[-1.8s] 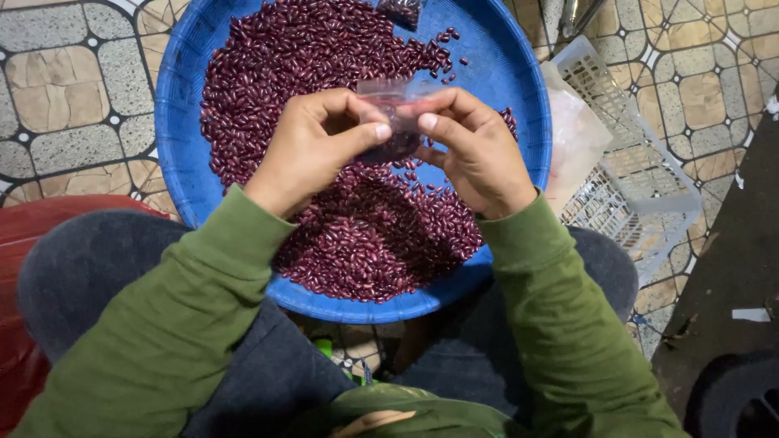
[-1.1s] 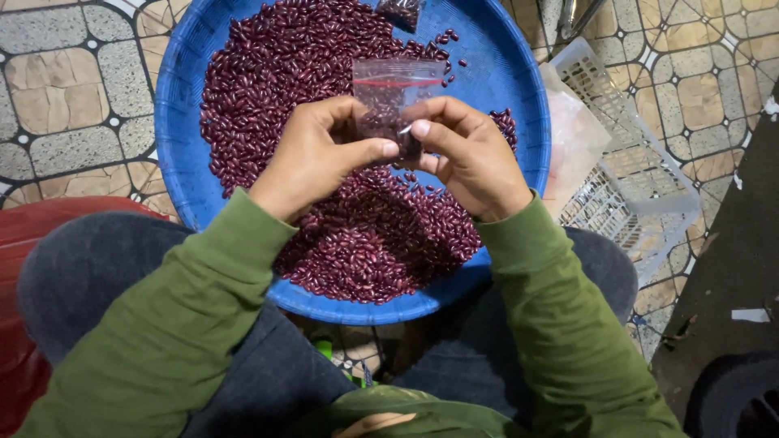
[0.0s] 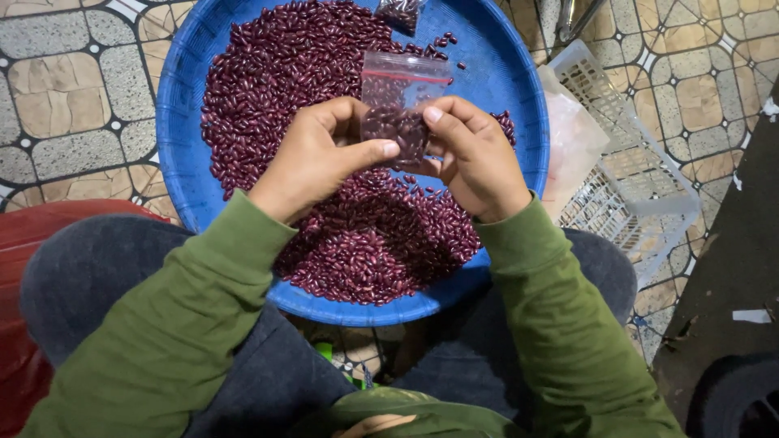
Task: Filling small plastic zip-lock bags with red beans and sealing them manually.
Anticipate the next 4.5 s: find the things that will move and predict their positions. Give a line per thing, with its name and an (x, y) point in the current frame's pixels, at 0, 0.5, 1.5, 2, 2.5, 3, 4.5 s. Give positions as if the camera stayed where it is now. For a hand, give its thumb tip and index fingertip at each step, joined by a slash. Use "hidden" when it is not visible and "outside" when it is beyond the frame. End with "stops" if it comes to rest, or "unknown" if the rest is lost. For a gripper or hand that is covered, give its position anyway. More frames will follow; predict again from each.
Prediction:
zip-lock bag filled with red beans: (400, 109) (415, 119) (446, 15) (434, 8) (440, 27) stops
left hand: (399, 151)/(387, 130) (403, 187)/(389, 140) (401, 191)/(399, 165) (402, 192)/(399, 168) (393, 182)/(392, 160) (392, 200)/(387, 171) (386, 206)/(380, 170)
right hand: (427, 111)/(420, 115) (437, 114)/(431, 117) (462, 26)/(454, 26) (460, 15)/(453, 11) (542, 7)/outside (623, 112)/(605, 109) (549, 134)/(562, 108)

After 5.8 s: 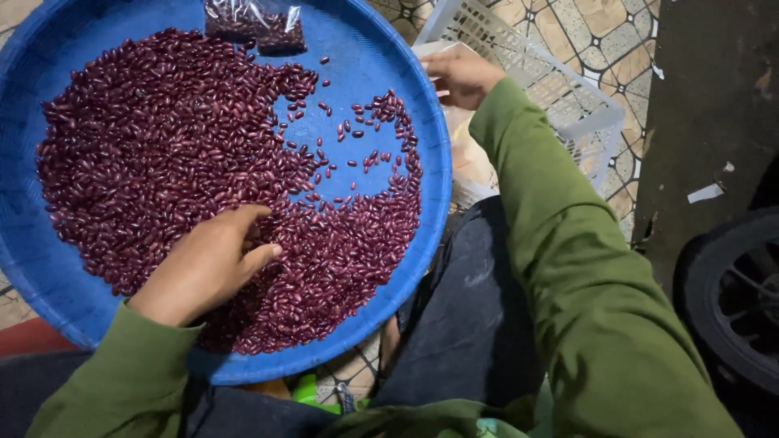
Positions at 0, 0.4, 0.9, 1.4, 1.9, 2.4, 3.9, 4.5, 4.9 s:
small clear zip-lock bag: hidden hidden hidden hidden hidden hidden (379, 67) (352, 35) (362, 61)
bundle of empty zip-lock bags: hidden hidden hidden hidden hidden (462, 58) (217, 166) stops
right hand: (418, 68)/(406, 71) (456, 37)/(456, 32) (425, 75)/(418, 71) (438, 66)/(420, 51) (458, 77)/(456, 78) (509, 19)/(511, 7) (388, 34)/(385, 33) (391, 22)/(387, 21) (366, 21)/(383, 46)

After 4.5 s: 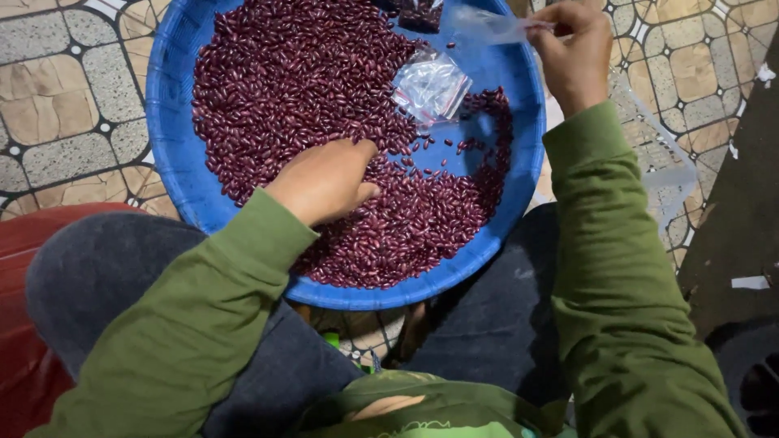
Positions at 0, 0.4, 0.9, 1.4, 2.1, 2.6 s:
small clear zip-lock bag: (489, 27) (493, 52) (437, 118) (442, 139) (428, 135) (407, 109)
left hand: (377, 193)/(364, 167) (379, 192)/(364, 166) (395, 129)/(391, 98) (398, 140)/(396, 121) (378, 106)/(373, 111) (347, 88)/(338, 73)
right hand: (529, 24)/(527, 22) (514, 15)/(517, 43) (474, 82)/(471, 89) (476, 87)/(480, 111) (466, 93)/(471, 109) (448, 120)/(449, 125)

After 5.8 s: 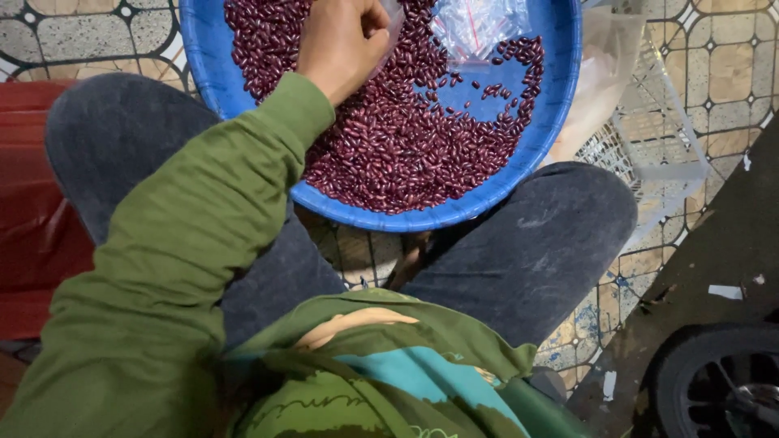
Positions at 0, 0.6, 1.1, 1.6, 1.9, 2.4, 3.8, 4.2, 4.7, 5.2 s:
small clear zip-lock bag: (391, 27) (391, 27) (397, 40) (419, 56) (413, 71) (406, 54) (415, 44) (409, 48) (418, 46) (411, 43)
left hand: (379, 29)/(377, 36) (376, 24)/(387, 25) (396, 18)/(385, 34) (415, 64)/(428, 41) (407, 61)/(416, 44) (386, 40)/(381, 47) (396, 59)/(392, 55) (386, 41)/(377, 41) (402, 50)/(395, 54) (397, 34)/(395, 50)

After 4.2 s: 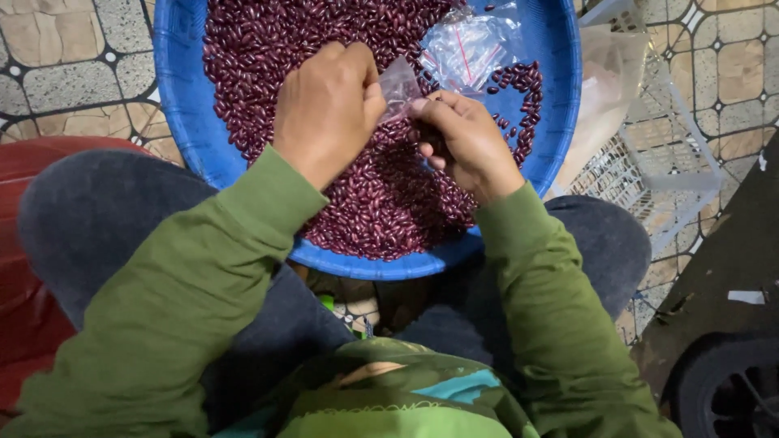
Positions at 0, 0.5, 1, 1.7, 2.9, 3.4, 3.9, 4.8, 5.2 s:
small clear zip-lock bag: (397, 91) (407, 88) (398, 88) (406, 103) (407, 110) (403, 103) (403, 103) (404, 115) (411, 118)
handful of red beans: hidden (442, 126) (439, 126) (454, 126) (455, 124) (451, 124) (449, 123) (462, 121) hidden
left hand: (372, 85)/(362, 86) (389, 92)/(383, 98) (382, 79)/(381, 96) (393, 94)/(390, 102) (401, 95)/(397, 107) (395, 86)/(394, 98) (393, 85)/(393, 97) (402, 91)/(397, 102) (412, 91)/(407, 102)
right hand: (416, 103)/(424, 115) (444, 84)/(423, 96) (441, 96)/(416, 95) (444, 90)/(436, 100) (458, 89)/(427, 88) (450, 107)/(424, 93) (451, 105)/(426, 94) (461, 107)/(443, 84) (441, 103)/(443, 116)

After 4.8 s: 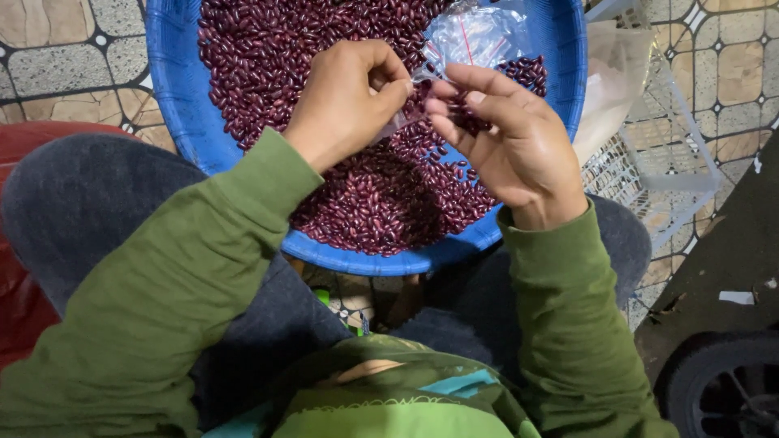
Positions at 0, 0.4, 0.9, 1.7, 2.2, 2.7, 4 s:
small clear zip-lock bag: (409, 107) (416, 110) (422, 107) (414, 104) (411, 107) (413, 110) (434, 104)
handful of red beans: (469, 114) hidden hidden (453, 113) (446, 111) (443, 114) (434, 130)
left hand: (407, 83)/(403, 93) (418, 82)/(413, 93) (407, 83)/(404, 93) (403, 82)/(404, 94) (406, 84)/(406, 95) (408, 88)/(406, 98) (428, 61)/(434, 45)
right hand: (469, 100)/(450, 76) (446, 96)/(449, 110) (452, 97)/(455, 112) (466, 93)/(436, 88) (466, 98)/(441, 88) (467, 103)/(441, 89) (453, 114)/(454, 123)

